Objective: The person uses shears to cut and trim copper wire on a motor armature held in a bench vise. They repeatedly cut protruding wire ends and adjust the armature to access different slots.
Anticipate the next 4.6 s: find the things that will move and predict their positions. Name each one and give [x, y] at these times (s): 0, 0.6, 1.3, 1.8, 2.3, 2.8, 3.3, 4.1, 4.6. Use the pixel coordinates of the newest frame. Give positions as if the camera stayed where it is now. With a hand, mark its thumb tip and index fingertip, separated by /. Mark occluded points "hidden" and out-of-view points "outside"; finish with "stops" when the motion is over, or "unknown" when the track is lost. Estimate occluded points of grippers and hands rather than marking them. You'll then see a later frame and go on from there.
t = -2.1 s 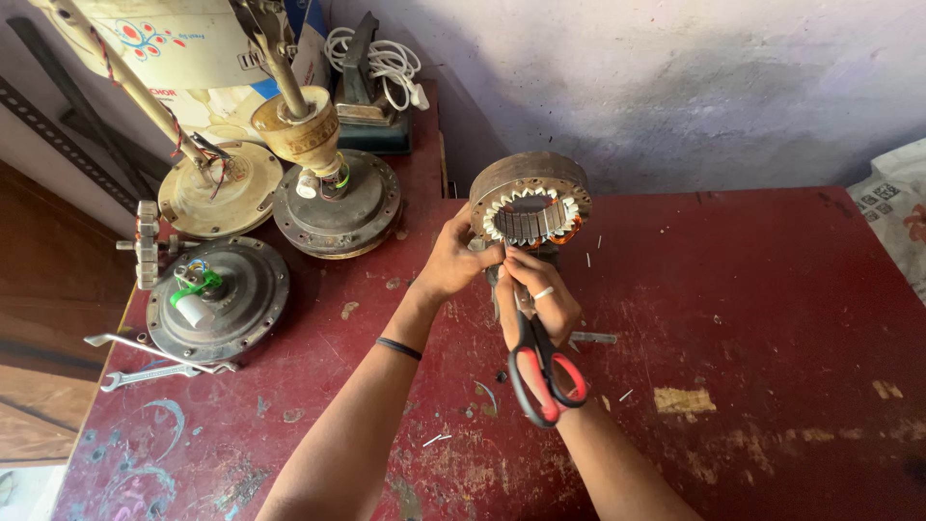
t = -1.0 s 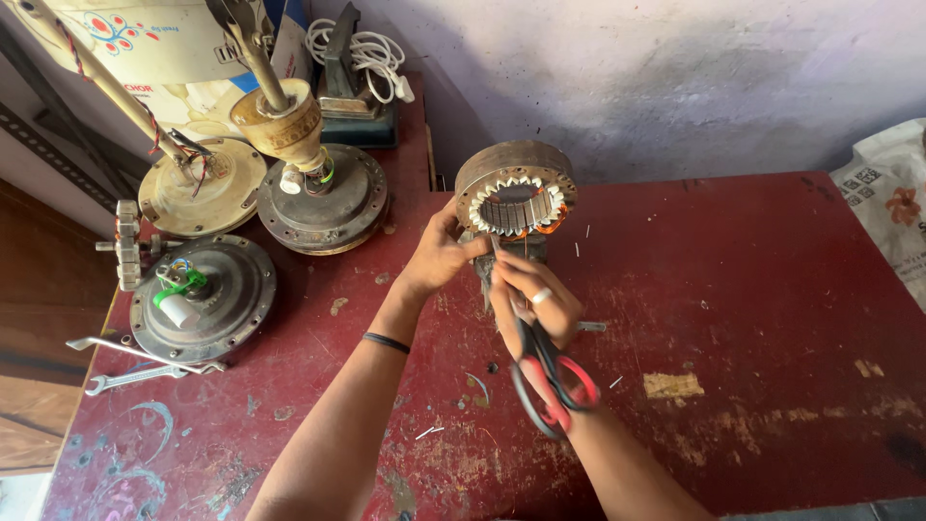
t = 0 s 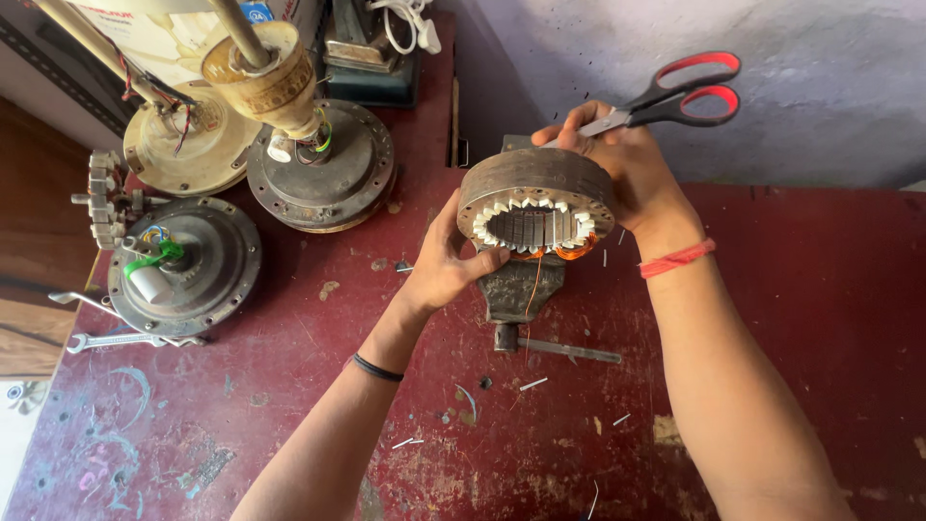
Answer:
scissors with red and black handles: [647, 109] [596, 86] [582, 93] [588, 83] [564, 74] [512, 87] [531, 79] [812, 222] [602, 220]
left hand: [507, 257]/[498, 185] [510, 255]/[499, 183] [508, 259]/[505, 186] [507, 261]/[508, 189] [514, 267]/[517, 201] [517, 267]/[516, 200] [515, 268]/[516, 204] [508, 267]/[501, 185] [500, 267]/[514, 215]
right hand: [568, 134]/[572, 131] [547, 160]/[546, 158] [549, 152]/[540, 157] [547, 154]/[552, 154] [545, 165]/[547, 155] [533, 178]/[524, 168] [525, 176]/[531, 165] [684, 202]/[691, 206] [526, 258]/[524, 258]

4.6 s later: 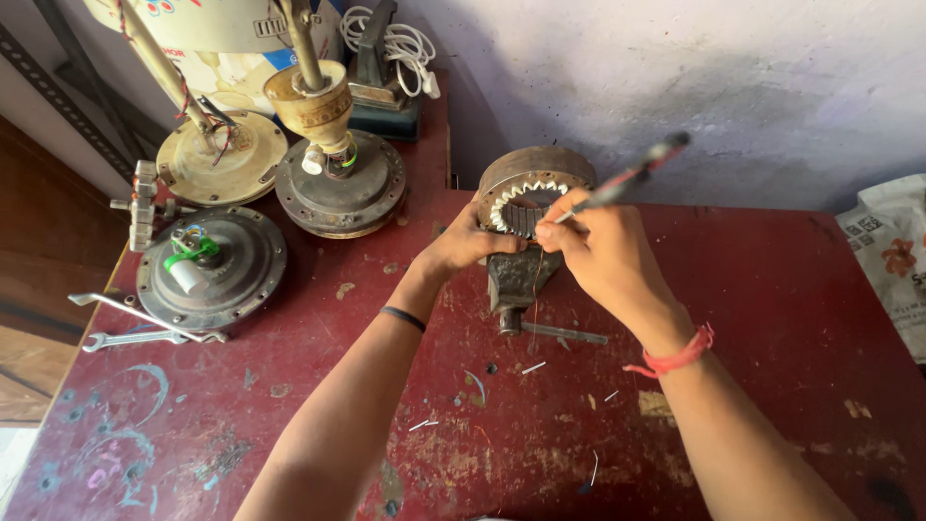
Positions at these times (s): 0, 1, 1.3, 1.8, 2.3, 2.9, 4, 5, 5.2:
scissors with red and black handles: [608, 191] [588, 338] [568, 328] [572, 331] [582, 335] [610, 328] [559, 322] [645, 371] [665, 382]
right hand: [550, 224]/[547, 225] [541, 279]/[550, 277] [543, 273]/[543, 267] [546, 278]/[546, 270] [538, 277]/[549, 276] [562, 278]/[570, 276] [535, 268]/[547, 263] [610, 318]/[634, 298] [538, 276]/[545, 265]

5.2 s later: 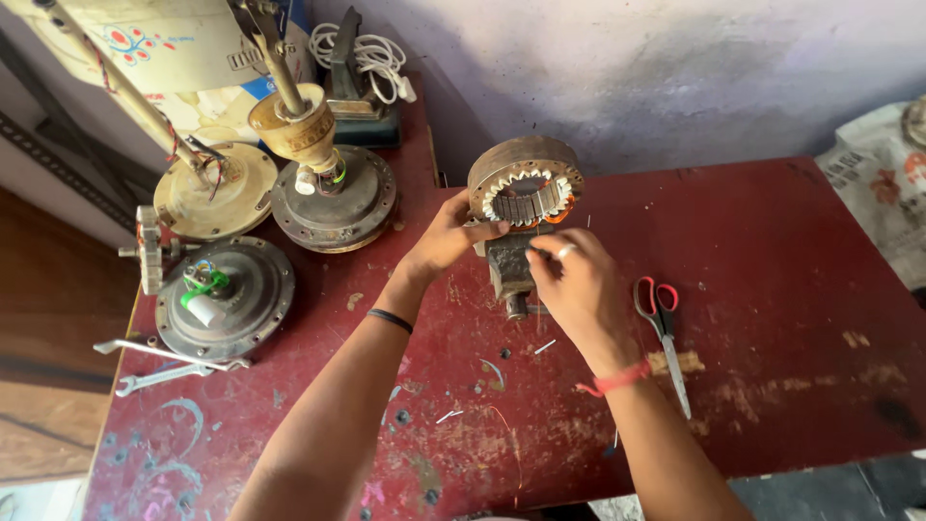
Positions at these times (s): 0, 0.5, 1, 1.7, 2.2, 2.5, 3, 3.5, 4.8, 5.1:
scissors with red and black handles: [666, 334] [666, 334] [666, 334] [666, 334] [666, 334] [666, 334] [666, 334] [666, 334] [595, 183] [589, 183]
thin copper wire strand: [534, 236] [506, 312] [555, 298] [548, 293] [537, 289] [538, 289] [544, 290] [535, 261] stops
right hand: [533, 257]/[538, 246] [518, 241]/[524, 245] [510, 247]/[508, 231] [511, 242]/[517, 229] [509, 244]/[517, 235] [520, 244]/[519, 230] [524, 241]/[524, 226] [542, 246]/[547, 233] [548, 203]/[550, 193] [544, 207]/[546, 196]

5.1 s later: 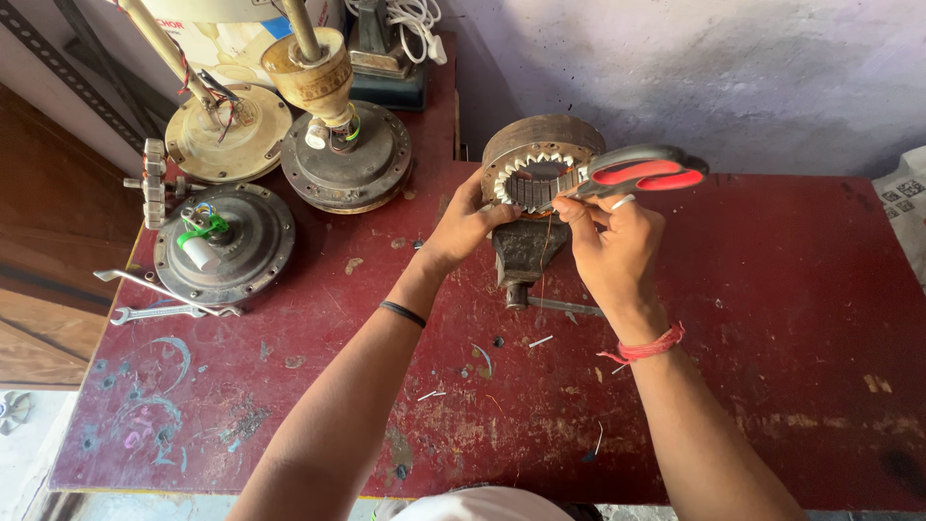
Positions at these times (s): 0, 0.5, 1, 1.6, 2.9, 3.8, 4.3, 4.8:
scissors with red and black handles: [608, 179] [609, 195] [575, 176] [691, 241] [695, 354] stops
thin copper wire strand: [544, 253] [544, 253] [544, 253] [544, 253] [559, 236] [529, 368] [538, 398] [472, 297]
left hand: [514, 212]/[516, 170] [526, 216]/[520, 177] [522, 217]/[518, 175] [521, 224]/[519, 174] [526, 227]/[533, 182] [501, 212]/[466, 154] [540, 403]/[539, 400] [511, 329]/[517, 331]
right hand: [559, 198]/[564, 187] [560, 210]/[560, 205] [553, 207]/[552, 197] [632, 246]/[633, 239] [559, 236]/[560, 239] [533, 454]/[536, 462] [537, 419]/[544, 416] [535, 360]/[530, 336]

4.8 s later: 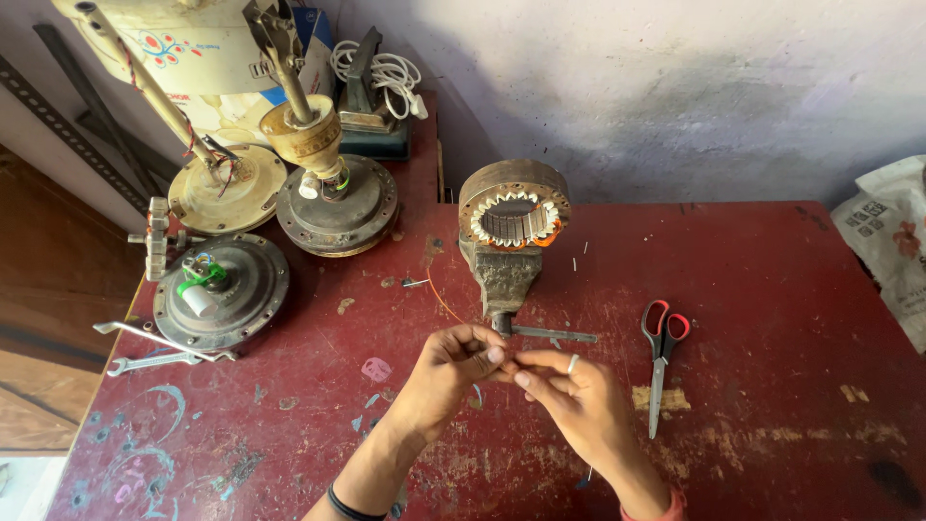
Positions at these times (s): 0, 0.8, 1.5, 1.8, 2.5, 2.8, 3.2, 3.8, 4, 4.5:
scissors with red and black handles: [661, 356] [661, 356] [661, 356] [657, 351] [617, 396] [553, 383] [548, 381] [659, 358] stops
thin copper wire strand: [460, 318] [457, 313] [446, 303] [437, 303] [439, 297] [441, 294] [451, 300] stops
left hand: [499, 348]/[505, 349] [500, 340]/[508, 341] [503, 348]/[509, 353] [500, 337]/[509, 340] [513, 337]/[521, 343] [516, 340]/[521, 350] [523, 344]/[529, 350] [506, 332]/[514, 334] stops
right hand: [524, 378]/[519, 355] [527, 352]/[519, 348] [643, 334]/[619, 319] [696, 356]/[670, 324] [592, 459]/[593, 388] [531, 442]/[545, 394] [529, 417]/[548, 387] [640, 389]/[671, 368] [607, 365]/[611, 344] [521, 350]/[527, 337]

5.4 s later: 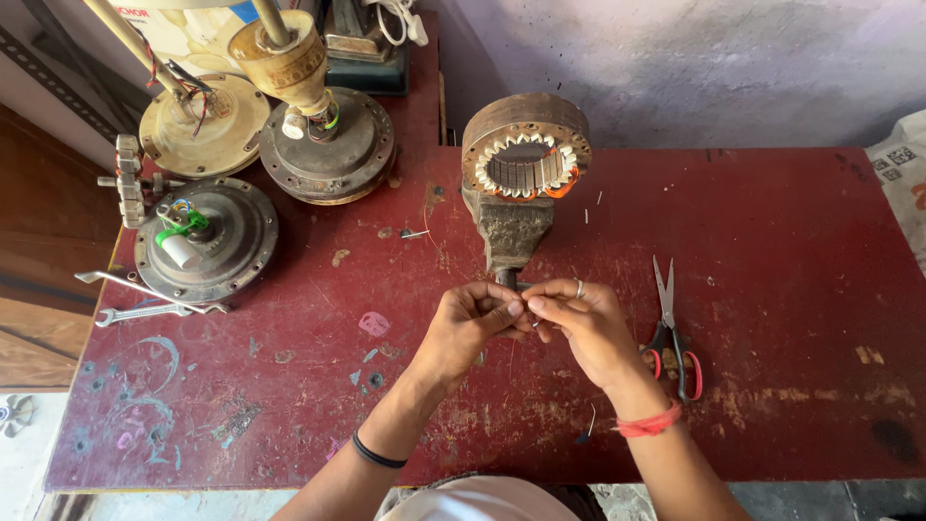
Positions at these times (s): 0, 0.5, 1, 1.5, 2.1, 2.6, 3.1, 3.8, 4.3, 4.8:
thin copper wire strand: [451, 266] [454, 262] [450, 266] [463, 258] [471, 258] [462, 258] [462, 257] [503, 338] [552, 400] [543, 395]
left hand: [518, 304]/[523, 304] [521, 306]/[493, 299] [526, 312]/[530, 310] [526, 314]/[534, 306] [522, 309]/[505, 291] [518, 302]/[520, 302] [517, 301]/[519, 304] [479, 267]/[490, 266] [488, 219]/[443, 132] [505, 209]/[507, 159]
right hand: [541, 301]/[529, 300] [530, 307]/[526, 311] [536, 305]/[528, 305] [538, 307]/[543, 300] [543, 309]/[535, 311] [540, 307]/[529, 313] [533, 316]/[527, 319] [516, 378]/[510, 384] [558, 422]/[554, 422] [579, 291]/[581, 283]

